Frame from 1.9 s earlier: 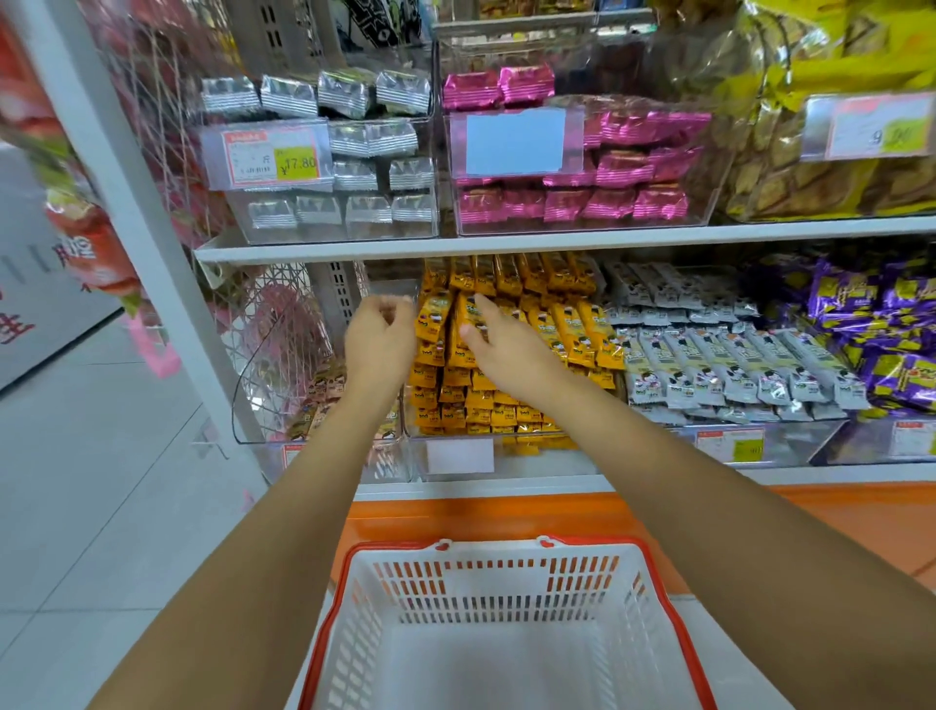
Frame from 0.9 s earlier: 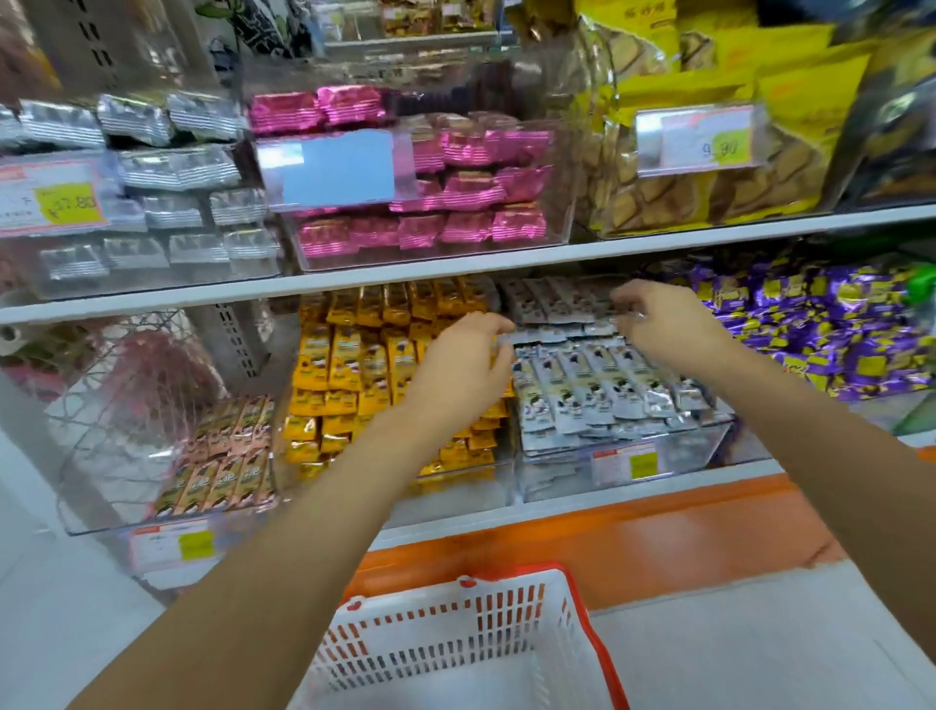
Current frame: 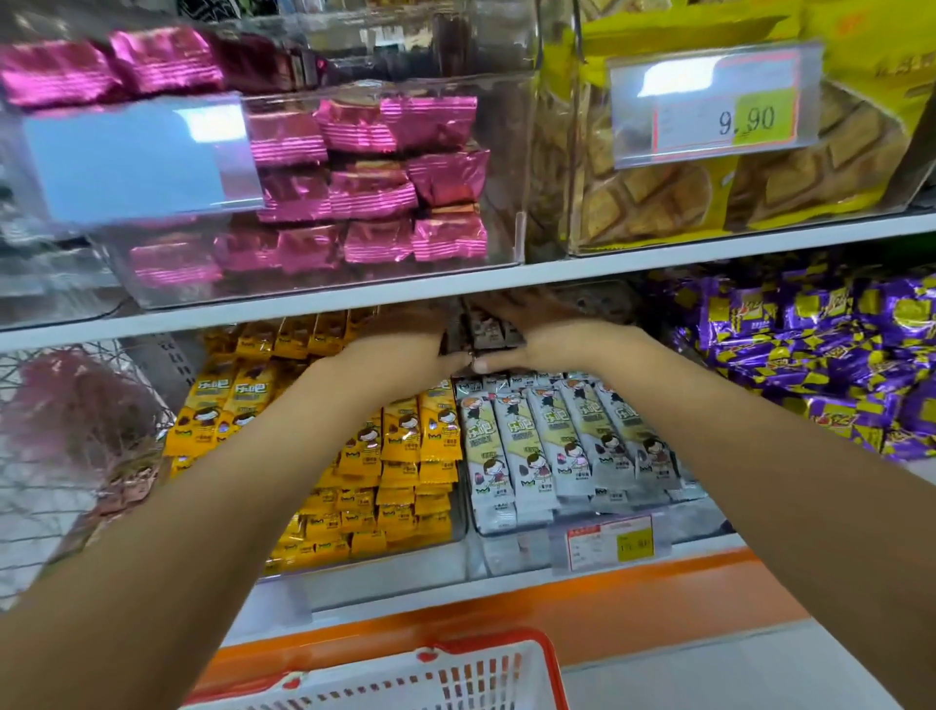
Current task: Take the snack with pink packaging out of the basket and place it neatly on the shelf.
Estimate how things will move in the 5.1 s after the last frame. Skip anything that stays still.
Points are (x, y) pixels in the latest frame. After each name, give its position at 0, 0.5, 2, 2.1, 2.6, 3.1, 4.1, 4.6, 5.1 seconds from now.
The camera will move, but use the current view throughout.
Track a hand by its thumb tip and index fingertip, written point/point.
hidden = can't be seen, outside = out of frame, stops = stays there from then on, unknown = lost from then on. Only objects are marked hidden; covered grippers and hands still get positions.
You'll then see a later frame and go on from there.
silver-grey snack packet: (484, 325) (462, 340) (457, 320) stops
left hand: (470, 350)/(453, 314) (440, 352)/(427, 308) (591, 450)/(561, 358) (638, 514)/(602, 394) (624, 495)/(591, 394) (616, 493)/(591, 387) (663, 485)/(625, 494) (636, 474)/(589, 522) (654, 475)/(593, 539)
right hand: (472, 362)/(471, 289) (465, 355)/(445, 307) (638, 430)/(608, 345) (671, 495)/(625, 380) (635, 490)/(609, 409) (643, 489)/(611, 393) (644, 535)/(657, 513) (624, 501)/(653, 512) (631, 501)/(643, 498)

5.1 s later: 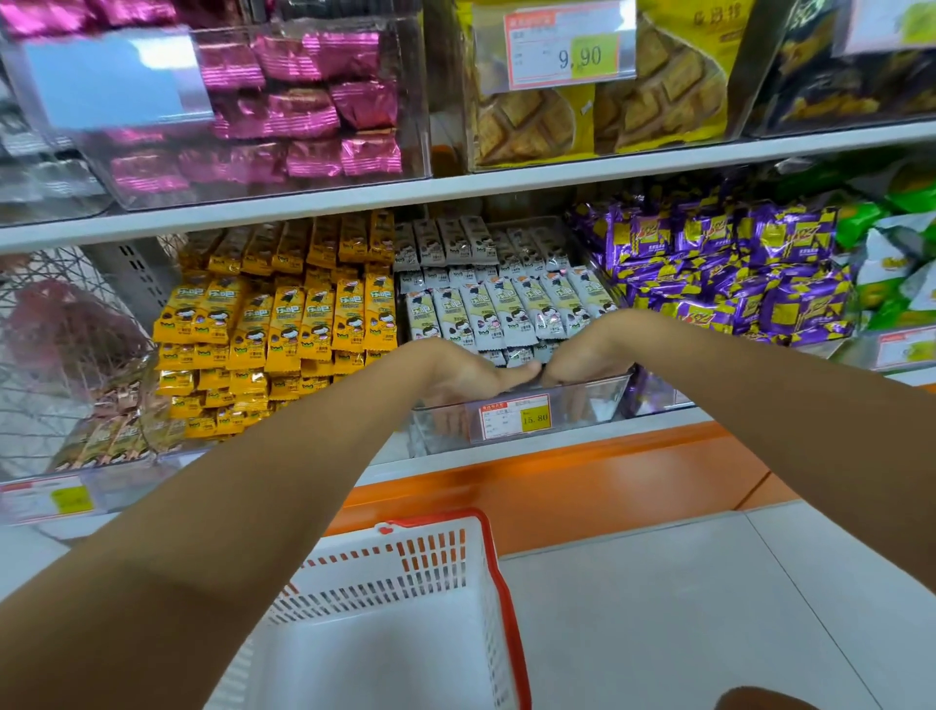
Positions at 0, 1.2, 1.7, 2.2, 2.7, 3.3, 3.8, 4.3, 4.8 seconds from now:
orange snack packet: (197, 250) (197, 250) (197, 250) (197, 250) (197, 250) (197, 250) (190, 257) (185, 255) (177, 255)
left hand: (550, 361)/(511, 422) (321, 299)/(320, 311) (270, 375)/(257, 295) (253, 374)/(239, 318) (251, 372)/(244, 317) (189, 257)/(202, 280) (188, 252)/(205, 260) (185, 269)/(202, 263) (180, 268)/(198, 267)
right hand: (543, 391)/(560, 396) (363, 296)/(376, 264) (285, 369)/(286, 296) (271, 360)/(279, 299) (353, 247)/(383, 266) (365, 236)/(373, 239) (334, 234)/(353, 220) (326, 234)/(345, 217) (318, 237)/(341, 218)

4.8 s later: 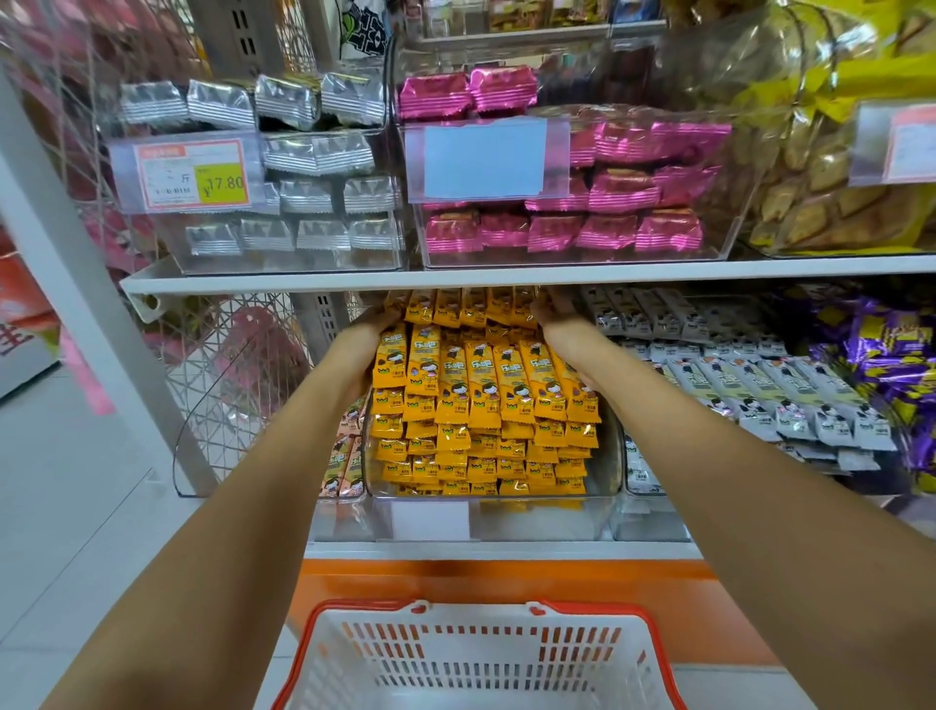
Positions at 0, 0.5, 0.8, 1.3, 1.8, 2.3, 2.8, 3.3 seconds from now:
left hand: (399, 315)/(407, 314) (403, 286)/(389, 314) (385, 299)/(392, 318) (369, 318)/(373, 324) (391, 290)/(385, 292) (386, 307)/(400, 302) (393, 310)/(395, 313) (398, 296)/(392, 321)
right hand: (534, 299)/(547, 281) (534, 300)/(547, 282) (537, 300)/(550, 283) (535, 300)/(547, 282) (537, 299)/(549, 281) (541, 300)/(559, 281) (554, 293)/(561, 284) (561, 287)/(563, 286)

